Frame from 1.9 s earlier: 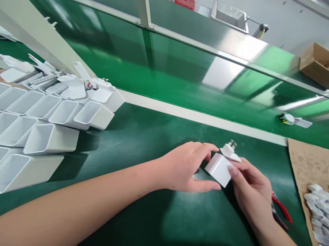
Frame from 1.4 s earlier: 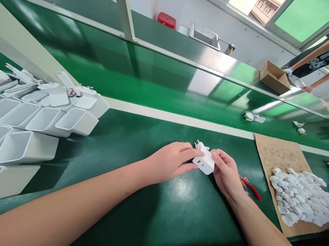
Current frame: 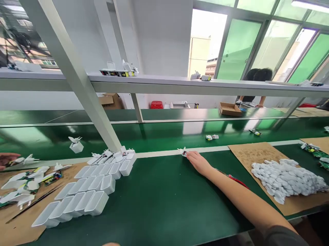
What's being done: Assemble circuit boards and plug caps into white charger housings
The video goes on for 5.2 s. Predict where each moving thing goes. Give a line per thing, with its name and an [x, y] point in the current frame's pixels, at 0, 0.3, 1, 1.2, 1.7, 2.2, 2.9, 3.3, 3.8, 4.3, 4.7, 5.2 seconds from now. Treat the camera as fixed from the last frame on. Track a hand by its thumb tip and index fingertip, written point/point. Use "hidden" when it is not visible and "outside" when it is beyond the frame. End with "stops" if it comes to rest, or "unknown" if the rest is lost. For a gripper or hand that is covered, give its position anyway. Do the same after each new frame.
white charger with plug cap: [184, 152] [183, 141] [144, 138] stops
white charger housing: [126, 167] [126, 167] [145, 164] [150, 163] [179, 152] [182, 152] [181, 152] [185, 157] [184, 156] [190, 161] [194, 164] [193, 171]
circuit board with plug cap: [210, 137] [210, 137] [210, 137] [210, 137] [210, 137] [189, 136] [187, 150] [188, 154] [189, 152] [194, 153] [200, 155] [198, 165]
right hand: [189, 159]/[184, 158] [180, 145]/[181, 140] [180, 173]/[178, 163] [179, 171]/[177, 162] [179, 172]/[178, 162] [189, 141]/[191, 135] [189, 154]/[191, 148] [190, 157]/[191, 150] [192, 156]/[193, 150] [197, 160]/[198, 152] [202, 156]/[201, 153] [199, 172]/[197, 158]

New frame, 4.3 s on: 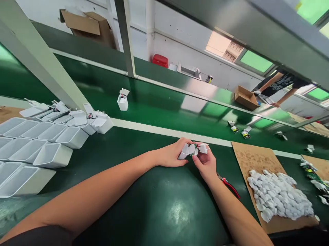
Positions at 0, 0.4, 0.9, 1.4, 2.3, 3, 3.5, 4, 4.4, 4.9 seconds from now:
white charger housing: [184, 152] [186, 155] [181, 163] [179, 164] [178, 162] [177, 161] [177, 163] stops
circuit board with plug cap: [194, 149] [197, 150] [190, 161] [191, 165] [191, 168] [190, 167] [189, 166] stops
left hand: [186, 162]/[193, 145] [186, 168]/[190, 154] [183, 175]/[188, 159] [183, 176]/[184, 162] [182, 173]/[183, 162] [182, 173]/[182, 162] [181, 174]/[183, 162] [181, 177]/[183, 162] stops
right hand: [193, 156]/[197, 145] [202, 154]/[201, 147] [191, 172]/[195, 155] [190, 175]/[193, 157] [189, 178]/[189, 153] unknown

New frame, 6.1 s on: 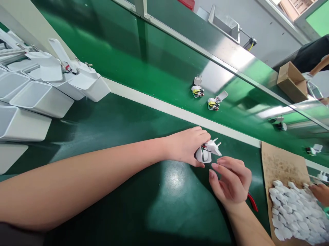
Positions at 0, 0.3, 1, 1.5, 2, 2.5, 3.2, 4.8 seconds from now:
white charger housing: [204, 154] [203, 153] [205, 155] [219, 153] [226, 159] [231, 165] hidden hidden
circuit board with plug cap: [209, 148] [210, 145] [212, 148] [228, 142] [232, 151] [237, 146] hidden hidden
left hand: [202, 166]/[203, 150] [203, 162]/[203, 148] [200, 160]/[203, 149] [204, 163]/[217, 137] [216, 150]/[223, 143] [215, 153]/[227, 147] [209, 146]/[202, 144] unknown
right hand: [213, 169]/[214, 166] [205, 162]/[206, 153] [204, 162]/[206, 154] [217, 152]/[221, 142] [228, 148]/[221, 145] [225, 150]/[224, 146] [224, 143]/[229, 137] [199, 121]/[199, 115]

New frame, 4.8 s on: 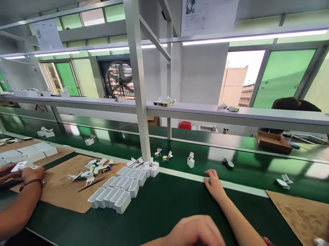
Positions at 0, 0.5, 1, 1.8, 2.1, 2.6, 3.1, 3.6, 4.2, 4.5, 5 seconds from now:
white charger housing: [141, 178] [141, 178] [141, 178] [170, 181] [198, 185] [204, 191] [205, 192] [205, 190] [206, 197] [203, 189] [202, 188]
circuit board with plug cap: [283, 182] [283, 182] [283, 182] [283, 182] [283, 182] [283, 182] [238, 172] [213, 178] [202, 190] [195, 182] [197, 178]
right hand: [206, 178]/[204, 174] [208, 177]/[208, 173] [208, 177]/[208, 173] [206, 177]/[206, 173] [210, 173]/[211, 171] [228, 173]/[229, 168] [241, 175]/[242, 170] [219, 174]/[219, 185] [213, 184]/[214, 203] [222, 176]/[213, 198] [209, 191]/[214, 177]

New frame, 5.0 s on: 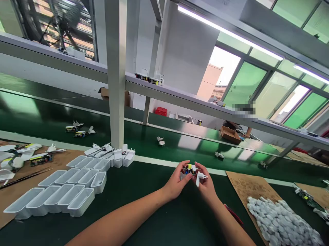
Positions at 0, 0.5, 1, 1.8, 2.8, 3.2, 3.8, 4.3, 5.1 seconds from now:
white charger housing: [183, 176] [184, 174] [185, 185] stops
circuit board with plug cap: [191, 169] [196, 168] [193, 170] [188, 189] [190, 195] [190, 187] [188, 177] stops
left hand: [190, 175]/[190, 163] [189, 184]/[185, 163] [185, 202]/[185, 187] [186, 200]/[185, 186] [185, 202]/[184, 186] stops
right hand: [192, 178]/[195, 165] [196, 175]/[195, 170] [195, 187]/[194, 177] [190, 193]/[188, 176] [191, 200]/[190, 180] [193, 188]/[191, 179] [195, 180]/[190, 179] [195, 177]/[189, 179] [194, 181]/[190, 179]

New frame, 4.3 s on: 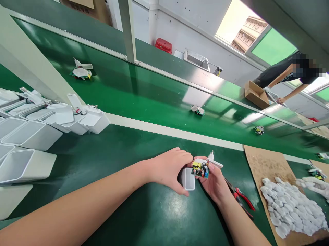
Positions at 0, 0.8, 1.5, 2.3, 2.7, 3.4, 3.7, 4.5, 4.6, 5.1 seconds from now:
circuit board with plug cap: [201, 168] [198, 172] [195, 174] [194, 179] [192, 179] [194, 180] [194, 179] [198, 181] stops
right hand: [208, 163]/[197, 161] [206, 172]/[198, 162] [202, 178]/[197, 164] [195, 192]/[199, 172] [193, 192]/[195, 172] [196, 191]/[198, 171] [197, 192]/[199, 172] [202, 172]/[202, 168] [202, 173]/[199, 170] [201, 195]/[200, 172]

